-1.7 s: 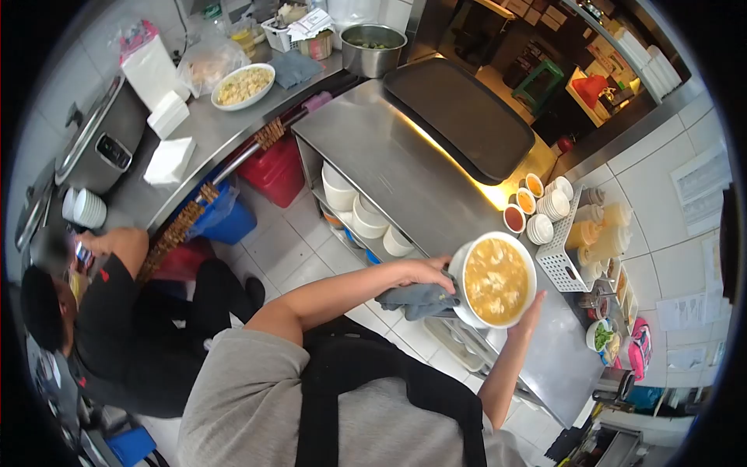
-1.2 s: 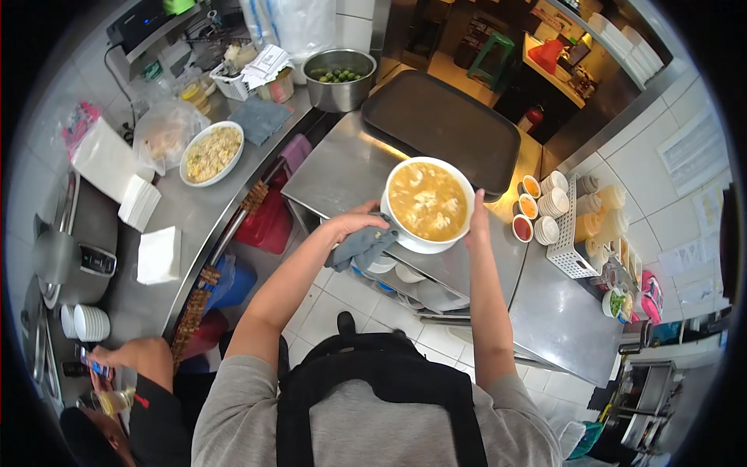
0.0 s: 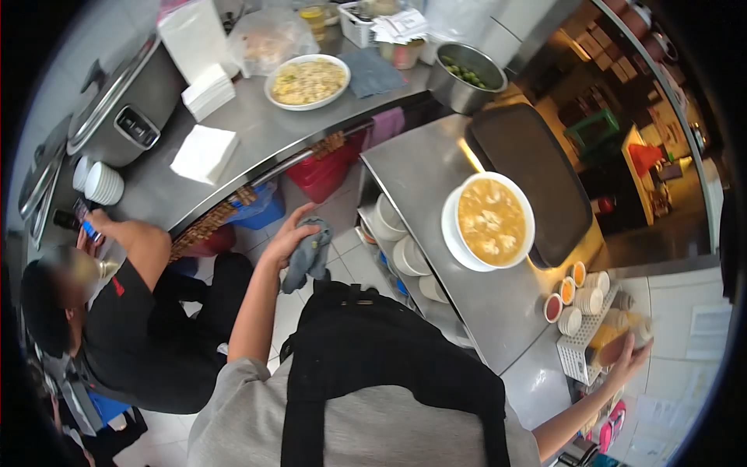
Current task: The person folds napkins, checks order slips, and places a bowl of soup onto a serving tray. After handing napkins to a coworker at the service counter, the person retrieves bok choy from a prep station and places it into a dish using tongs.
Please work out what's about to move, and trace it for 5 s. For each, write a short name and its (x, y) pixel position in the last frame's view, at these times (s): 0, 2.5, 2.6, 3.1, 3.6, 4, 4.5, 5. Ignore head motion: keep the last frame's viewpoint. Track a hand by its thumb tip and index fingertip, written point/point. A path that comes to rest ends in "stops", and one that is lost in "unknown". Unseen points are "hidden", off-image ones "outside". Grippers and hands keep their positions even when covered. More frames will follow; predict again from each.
blue-gray cleaning cloth: (307, 255) (291, 213) (289, 216) (288, 222) (284, 226) (287, 224) (291, 230) (395, 81)
left hand: (316, 226)/(316, 204) (281, 205)/(278, 202) (280, 205)/(277, 203) (278, 211)/(278, 210) (276, 216)/(274, 213) (273, 216)/(273, 210) (271, 213)/(278, 210) (255, 232)/(260, 228)
right hand: (631, 332)/(647, 328) (624, 205)/(645, 198) (540, 166)/(564, 148) (291, 210)/(286, 197) (299, 216)/(292, 197) (310, 217)/(308, 202) (287, 227)/(283, 200) (370, 77)/(381, 54)

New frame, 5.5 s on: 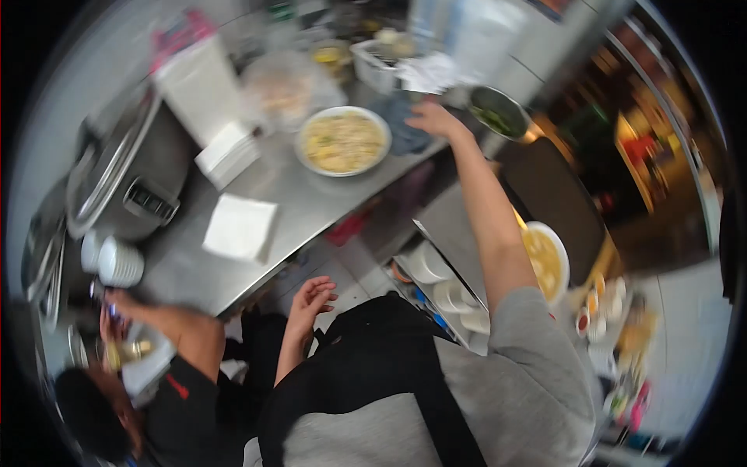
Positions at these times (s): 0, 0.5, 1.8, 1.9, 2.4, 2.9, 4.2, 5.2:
white bowl of soup on a saucer: (544, 262) (544, 262) (569, 204) stops
blue-gray cleaning cloth: (406, 124) (405, 123) (405, 123) (405, 123) (405, 123) (406, 115) (537, 266) (558, 271)
left hand: (329, 289)/(329, 277) (474, 244)/(474, 236) (559, 164)/(558, 175) (561, 159)/(558, 175) (565, 149)/(555, 161) (430, 133)/(424, 129) (546, 207)/(543, 201) (554, 232)/(557, 229)
right hand: (409, 120)/(414, 110) (586, 272)/(581, 268) (596, 218)/(586, 213) (592, 220)/(584, 215) (592, 232)/(582, 228) (602, 235)/(611, 231) (572, 233)/(575, 235) (589, 264)/(592, 262)

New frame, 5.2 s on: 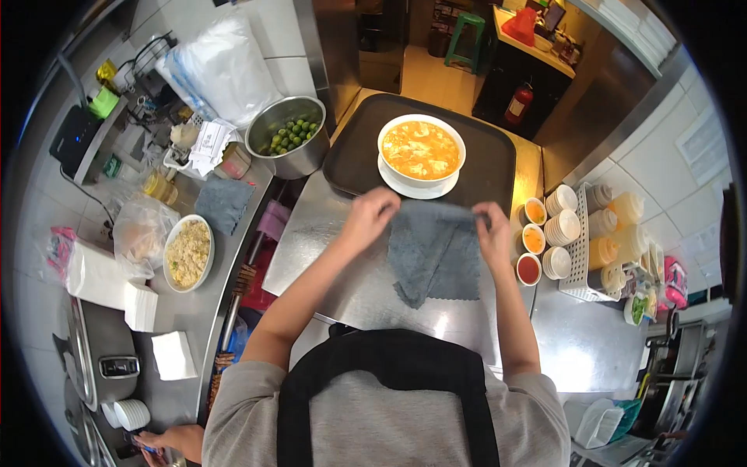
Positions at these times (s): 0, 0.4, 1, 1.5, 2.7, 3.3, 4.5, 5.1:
blue-gray cleaning cloth: (433, 251) (422, 251) (468, 140) (455, 180) (331, 268) stops
left hand: (396, 213)/(396, 208) (381, 229)/(384, 220) (389, 176)/(386, 167) (387, 153)/(399, 157) (322, 276)/(292, 241) (291, 288)/(264, 255) (257, 260)/(242, 228) (286, 296)/(273, 269)
right hand: (477, 214)/(481, 209) (409, 266)/(414, 250) (484, 128)/(478, 118) (465, 173)/(468, 150) outside unknown

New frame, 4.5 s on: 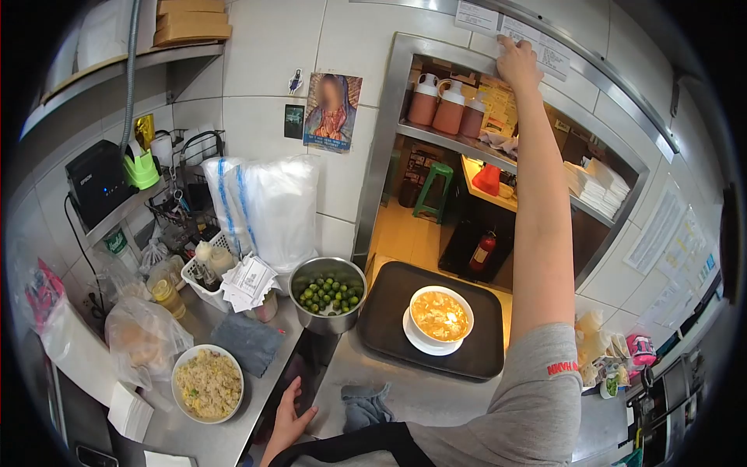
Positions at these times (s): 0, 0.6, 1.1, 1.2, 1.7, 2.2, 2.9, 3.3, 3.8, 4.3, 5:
flat stack of unfolded white napkins: (169, 460) (169, 460) (169, 460) (169, 460) (169, 460) (169, 460) (169, 460) outside (170, 457) (150, 437) outside
left hand: (317, 408)/(297, 377) (347, 438)/(329, 415) outside/(321, 452) outside/(305, 461) outside outside outside outside outside (142, 447)/(142, 443) unknown
right hand: (509, 53)/(506, 34) (419, 327)/(404, 304) (376, 408)/(367, 401) (376, 397)/(368, 390) (246, 450)/(231, 439) (135, 445)/(121, 434) (126, 420)/(107, 408) (158, 457)/(152, 443) (156, 448)/(150, 433) (142, 346)/(140, 320) (127, 417)/(105, 407)

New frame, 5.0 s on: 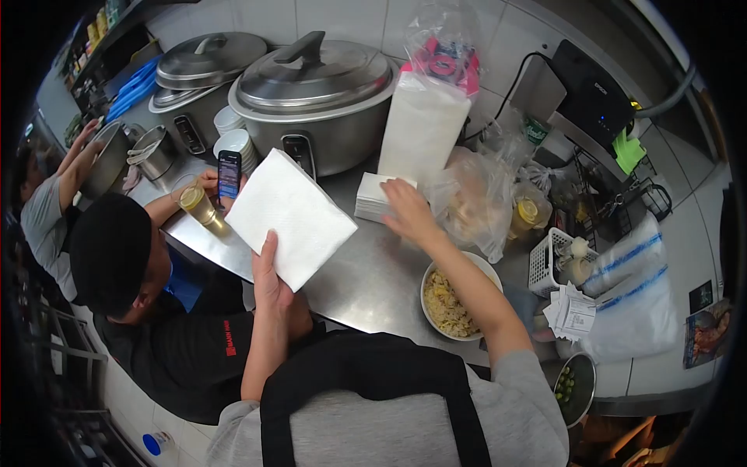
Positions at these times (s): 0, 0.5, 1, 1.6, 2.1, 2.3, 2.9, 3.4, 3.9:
flat stack of unfolded white napkins: (291, 218) (295, 235) (391, 213) (477, 441) outside stops
stack of folded white napkins: (381, 198) (381, 190) (463, 185) outside outside outside outside outside hidden
left hand: (271, 231)/(270, 218) (277, 247)/(272, 231) (397, 226)/(388, 213) (480, 456)/(496, 439) outside outside outside outside outside
right hand: (391, 209)/(389, 179) (386, 203)/(386, 172) (471, 221)/(507, 182) outside unknown

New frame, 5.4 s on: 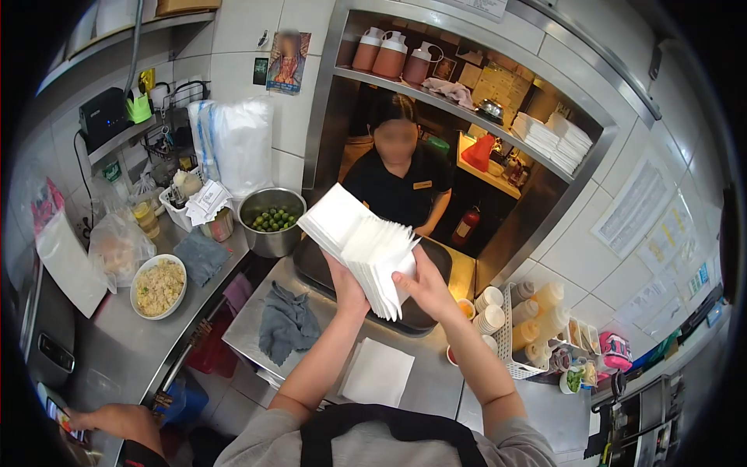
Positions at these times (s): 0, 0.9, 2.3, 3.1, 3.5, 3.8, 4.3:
stack of folded white napkins: (383, 266) (513, 91) (520, 98) (524, 107) (530, 112) (530, 112) hidden
stack of folded white napkins: (335, 222) (333, 215) (328, 227) (337, 236) (354, 233) (387, 247) (428, 327)
left hand: (355, 241)/(334, 224) (349, 230)/(316, 212) (340, 244)/(310, 221) (349, 253)/(319, 229) (356, 248)/(342, 224) (360, 239)/(386, 232) (414, 311)/(431, 315)
right hand: (392, 269)/(402, 234) (533, 91)/(535, 93) (522, 83)/(533, 88) (526, 106)/(531, 103) (516, 100)/(531, 98) (456, 198)/(453, 156) (434, 347)/(440, 316)

